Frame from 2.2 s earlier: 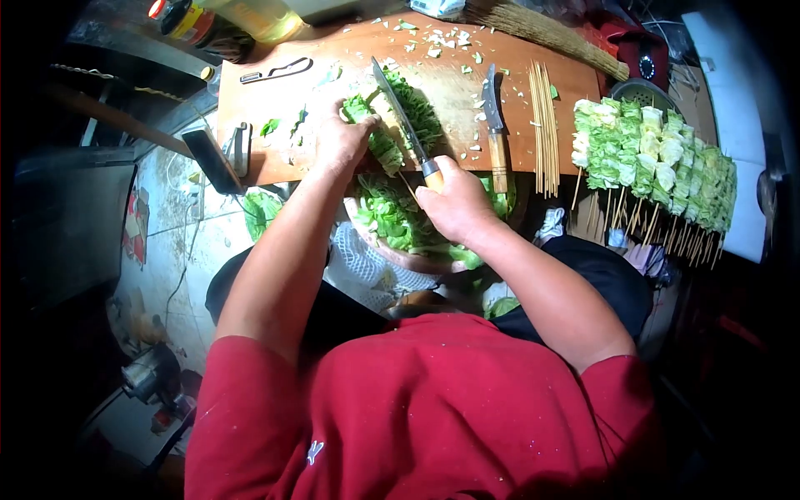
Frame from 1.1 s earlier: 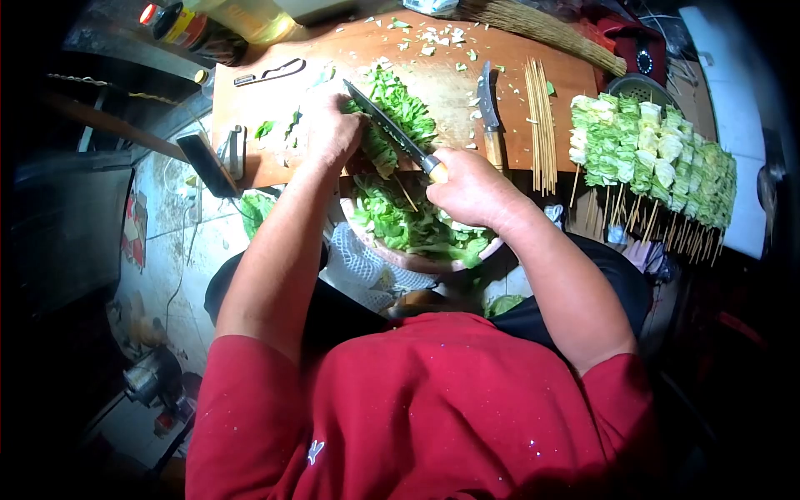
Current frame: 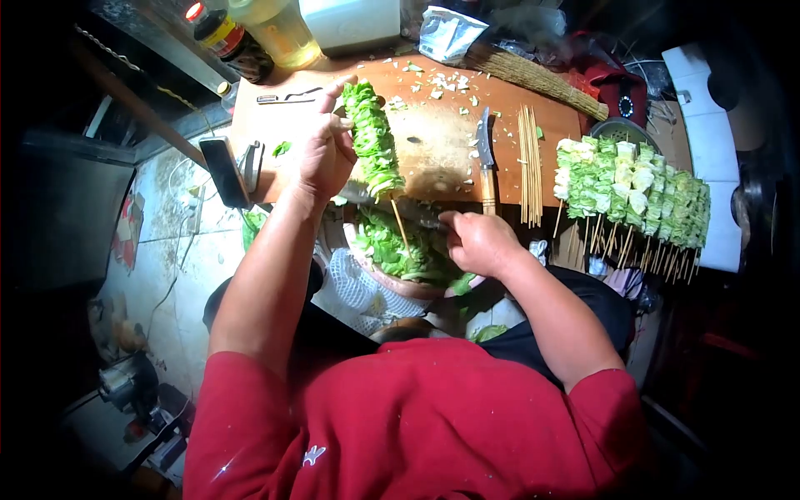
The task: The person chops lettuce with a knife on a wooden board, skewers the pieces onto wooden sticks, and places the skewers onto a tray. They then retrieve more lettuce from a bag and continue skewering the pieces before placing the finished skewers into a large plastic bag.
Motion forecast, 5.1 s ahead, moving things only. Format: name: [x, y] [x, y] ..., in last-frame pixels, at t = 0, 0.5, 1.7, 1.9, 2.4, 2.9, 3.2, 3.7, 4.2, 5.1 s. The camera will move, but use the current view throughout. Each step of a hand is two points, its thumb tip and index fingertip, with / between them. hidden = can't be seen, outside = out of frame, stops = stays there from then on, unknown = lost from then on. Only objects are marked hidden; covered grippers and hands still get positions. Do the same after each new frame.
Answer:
cleaver with wooden handle: [412, 214] [437, 157] [422, 157] stops
green lettuce skewer: [374, 141] [393, 154] [666, 198] [659, 196] [660, 193] [660, 193] [660, 193] [660, 193] [660, 193] hidden
left hand: [341, 125]/[350, 86] [365, 128]/[383, 99] [333, 286]/[325, 236] [340, 326]/[340, 276] [366, 329]/[370, 292] [262, 313]/[245, 276] [255, 287]/[244, 259] [266, 307]/[251, 287] [274, 301]/[264, 279] [294, 348]/[254, 324]
right hand: [458, 244]/[451, 219] [456, 212]/[459, 183] [661, 252]/[657, 252] [658, 248]/[653, 248] [594, 312]/[597, 301] [563, 328]/[571, 308] [563, 290]/[547, 288] [569, 256]/[562, 257] [552, 282]/[556, 272] [541, 249]/[530, 242]

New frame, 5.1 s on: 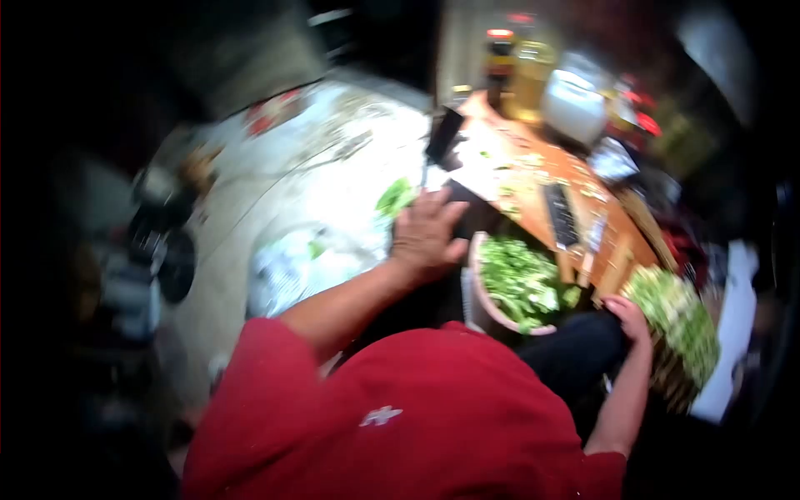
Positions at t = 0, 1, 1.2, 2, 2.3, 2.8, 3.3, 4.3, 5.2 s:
clear sack of vegetables and foam nets: [312, 272] [310, 278] [308, 282] [303, 293] stops
small clear plastic bag: hidden hidden hidden outside outside outside outside outside [175, 480]
crumpled shiny plastic wrap: hidden outside outside outside outside [222, 498] [200, 457] [232, 490] [186, 449]
left hand: [459, 242]/[457, 204] [317, 343]/[305, 327] [334, 370]/[326, 351] [314, 397]/[306, 382] [210, 404]/[195, 396] [225, 475]/[221, 477] [221, 434]/[214, 436] [252, 496]/[257, 494] [126, 478]/[123, 481]
right hand: [609, 304]/[602, 301] [594, 280]/[590, 285] [597, 274]/[596, 281] [587, 255]/[586, 262] [569, 251]/[568, 257] [544, 267]/[542, 271] [544, 287]/[541, 289] [518, 361]/[507, 344] [570, 229]/[570, 238]

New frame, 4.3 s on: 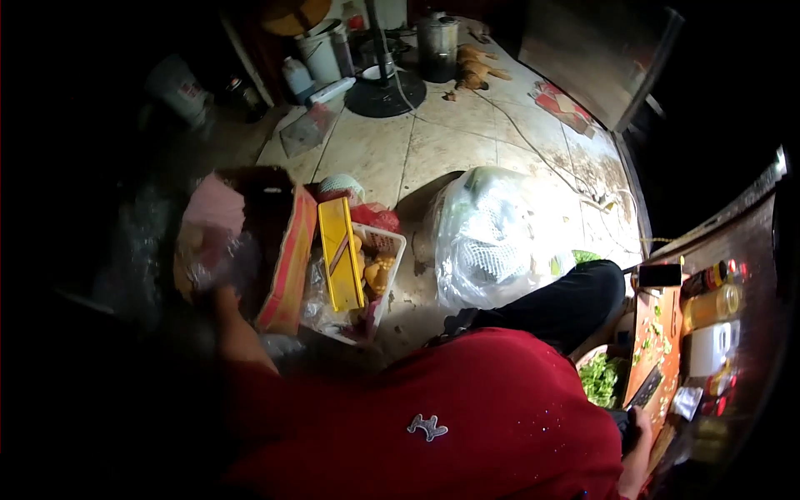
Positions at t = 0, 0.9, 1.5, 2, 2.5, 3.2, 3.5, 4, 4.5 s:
small clear plastic bag: [140, 250] [214, 203] [439, 206] [659, 219] [678, 305] [652, 299] [634, 289] [626, 296] [615, 308]
large clear plastic bag: hidden [230, 241] [315, 233] [416, 286] [424, 284] stops
crumpled shiny plastic wrap: [219, 260] [258, 199] stops
left hand: [227, 285]/[231, 288] [168, 137]/[157, 133] [473, 214]/[482, 215] [611, 160]/[616, 141] [672, 260]/[655, 215] [617, 254]/[614, 241] [577, 227]/[578, 220] [563, 234]/[553, 219] [523, 274]/[525, 263]
right hand: [644, 424]/[639, 412] [635, 406]/[628, 411] [629, 412]/[623, 420] [641, 358]/[655, 342] [673, 312]/[672, 303] [662, 329]/[659, 334] [647, 337]/[647, 342] [674, 335]/[672, 341] [655, 379]/[656, 384]

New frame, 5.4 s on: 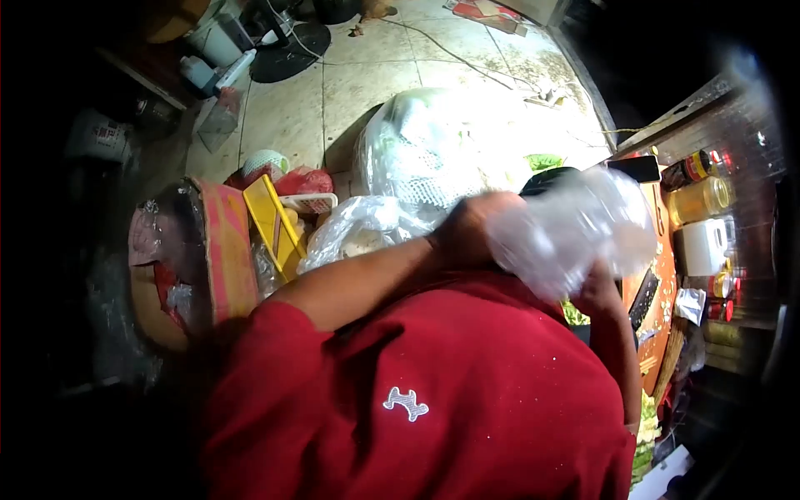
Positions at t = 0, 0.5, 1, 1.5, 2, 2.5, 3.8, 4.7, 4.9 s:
small clear plastic bag: [575, 231] [171, 265] [183, 279] [183, 279] [183, 279] hidden hidden hidden hidden
large clear plastic bag: [360, 227] [360, 227] [360, 227] [374, 237] [376, 149] [601, 207] [619, 313] [612, 317] [609, 319]
left hand: [518, 239]/[527, 215] [165, 296]/[155, 292] [146, 263]/[140, 246] [352, 246]/[339, 215] [358, 134]/[365, 135] [544, 140]/[545, 136] [614, 269]/[641, 244] [582, 291]/[568, 292] [576, 309]/[564, 288]
right hand: [556, 273]/[554, 244] [561, 251]/[556, 241] [553, 275]/[548, 268] [560, 294]/[555, 288] [566, 259]/[566, 241] [661, 261]/[652, 257] [633, 371]/[635, 358] [628, 334]/[643, 327] [632, 349]/[647, 345]

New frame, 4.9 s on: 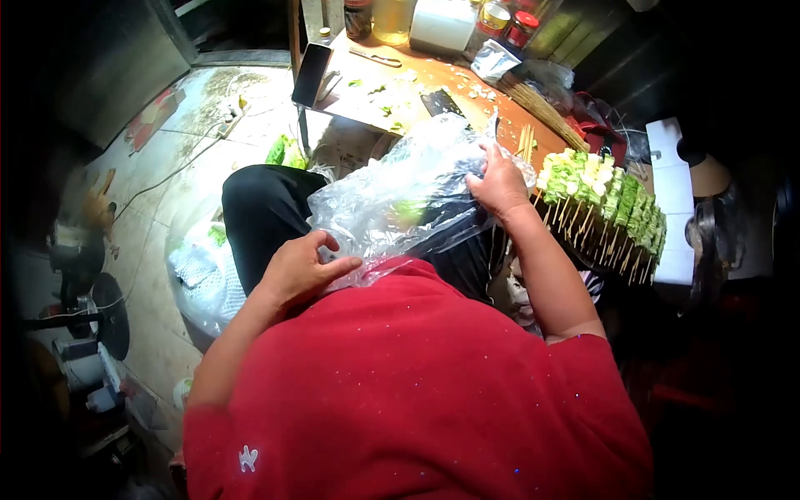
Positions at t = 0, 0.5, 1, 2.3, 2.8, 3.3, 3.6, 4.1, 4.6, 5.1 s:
large clear plastic bag: [406, 200] [413, 174] [389, 108] [380, 145] [400, 94] [492, 42] [543, 246] [493, 155] [438, 181] [427, 217]
left hand: [347, 257]/[330, 252] [278, 165]/[293, 154] [262, 171]/[275, 137] [227, 165]/[233, 155] [243, 91]/[251, 77] [200, 177]/[215, 155] [316, 224]/[320, 224] [343, 253]/[356, 238] [261, 232]/[268, 226] [165, 227]/[185, 209]
right hand: [468, 176]/[481, 151] [524, 143]/[521, 141] [519, 192]/[515, 191] [543, 152]/[529, 144] [545, 87]/[533, 74] [535, 150]/[526, 126] [598, 253]/[593, 228] [497, 230]/[483, 209] [504, 241]/[502, 219] [553, 225]/[540, 218]

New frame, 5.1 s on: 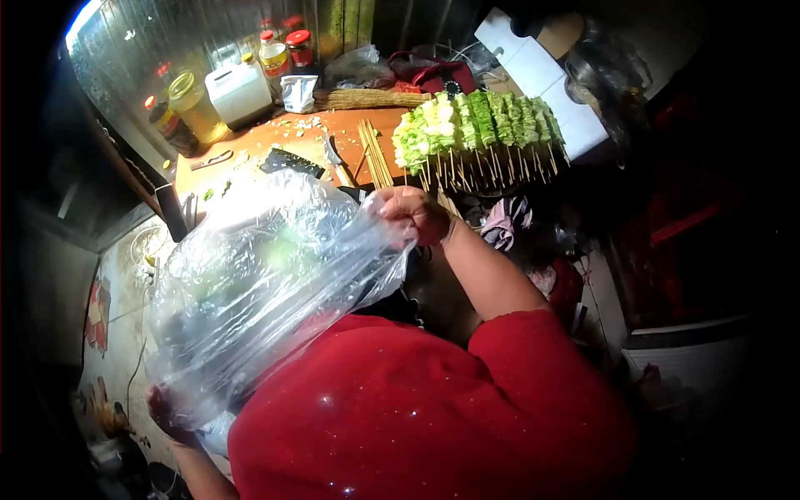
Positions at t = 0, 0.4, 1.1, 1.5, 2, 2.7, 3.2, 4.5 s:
cleaver with wooden handle: [292, 166] [292, 166] [292, 166] [292, 166] [292, 166] [292, 166] [292, 166] [315, 151]
curved knife with wooden handle: [338, 164] [338, 164] [338, 164] [338, 164] hidden hidden [339, 170] [357, 145]
large clear plastic bag: [275, 287] [258, 277] [248, 292] [231, 302] [230, 268] [225, 157] [233, 140] [256, 125]
left hand: [150, 400]/[153, 379] [159, 395]/[160, 383] [150, 403]/[152, 390] [130, 395]/[134, 365] [125, 330]/[142, 323] [146, 184]/[151, 182] [144, 163]/[153, 151] [190, 142]/[194, 145]
right hand: [385, 211]/[371, 214] [373, 279]/[351, 237] [384, 213]/[363, 203] [344, 232]/[344, 229] [328, 162]/[316, 177] [304, 73]/[294, 89] [337, 163]/[342, 167] [367, 167]/[374, 159]

